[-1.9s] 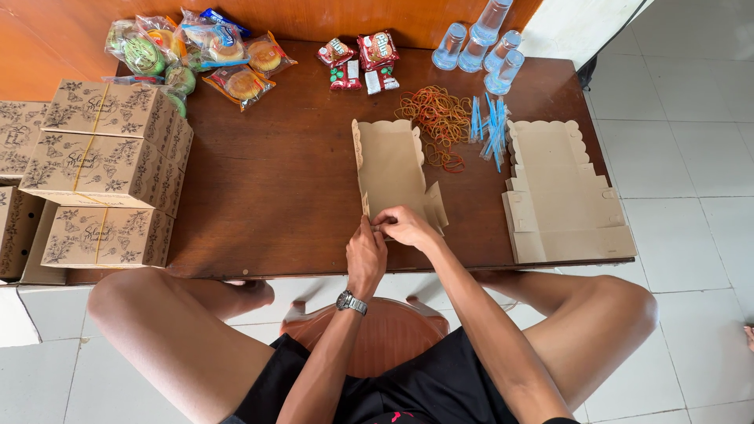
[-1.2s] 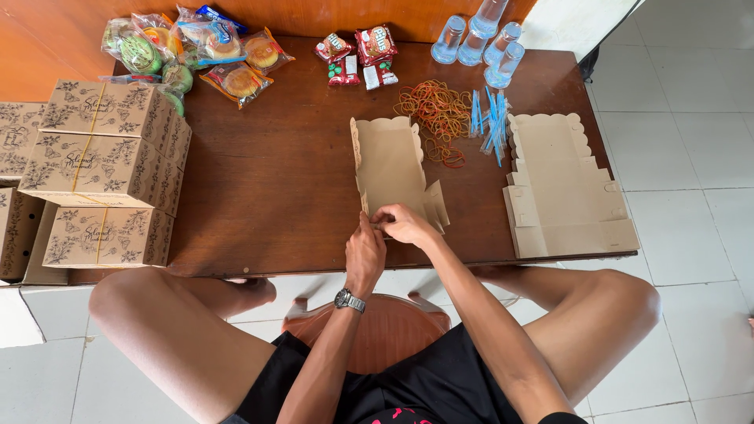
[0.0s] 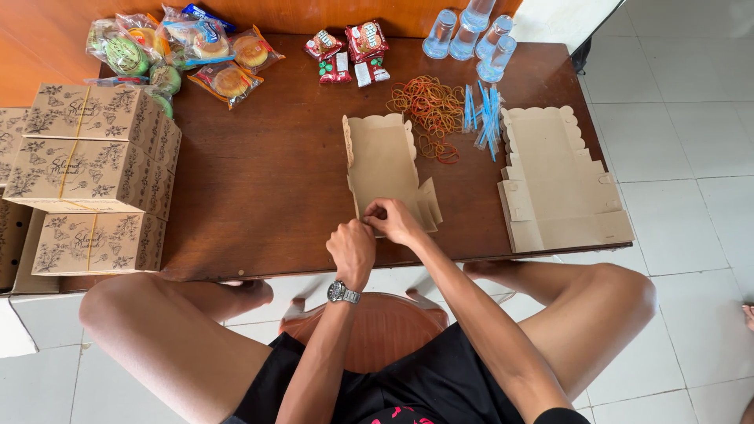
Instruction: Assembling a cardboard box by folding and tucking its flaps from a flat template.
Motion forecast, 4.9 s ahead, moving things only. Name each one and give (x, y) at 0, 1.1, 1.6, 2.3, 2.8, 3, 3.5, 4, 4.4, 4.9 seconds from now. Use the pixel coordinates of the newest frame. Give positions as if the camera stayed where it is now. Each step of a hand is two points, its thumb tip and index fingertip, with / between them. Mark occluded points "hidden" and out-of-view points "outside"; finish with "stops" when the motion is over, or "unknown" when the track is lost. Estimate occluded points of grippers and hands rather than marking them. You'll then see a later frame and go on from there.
brown cardboard box template with scalloped lid: (386, 172) (370, 175) (369, 174) stops
left hand: (360, 228)/(360, 238) (409, 238)/(401, 235) (397, 232)/(402, 219) (399, 230)/(401, 215) (399, 232)/(401, 214) (399, 232)/(402, 213) (399, 231)/(400, 213) (402, 231)/(401, 209) (401, 230)/(398, 218) (402, 230)/(397, 222)
right hand: (366, 221)/(364, 216) (412, 221)/(415, 222) (419, 224)/(412, 224) (403, 224)/(405, 227) stops

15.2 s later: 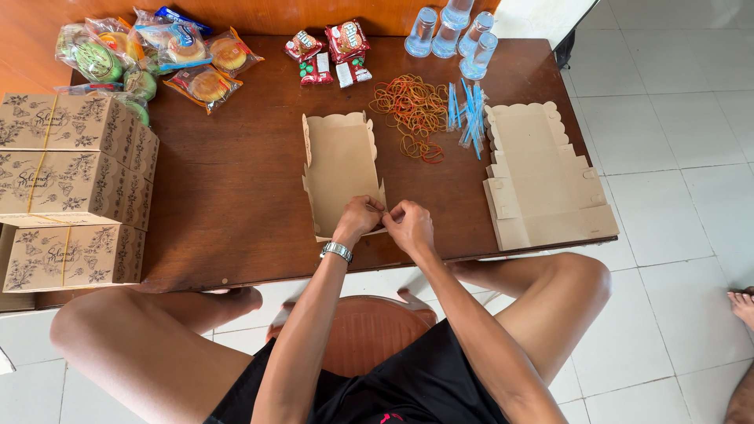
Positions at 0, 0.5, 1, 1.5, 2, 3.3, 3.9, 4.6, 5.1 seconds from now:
brown cardboard box template with scalloped lid: (343, 175) (346, 175) (341, 179) (342, 177) (340, 177) (349, 188) stops
left hand: (381, 221)/(384, 212) (355, 195)/(358, 189) (312, 218)/(307, 213) (307, 218)/(302, 215) (305, 220)/(299, 216) (304, 216)/(303, 212) (300, 210)/(305, 211) (309, 206)/(312, 212) (310, 209)/(312, 214)
right hand: (386, 216)/(391, 220) (387, 218)/(393, 219) (380, 209)/(395, 214) (295, 177)/(295, 170) (308, 178)/(308, 163) (312, 204)/(320, 200) (313, 206)/(313, 202) stops

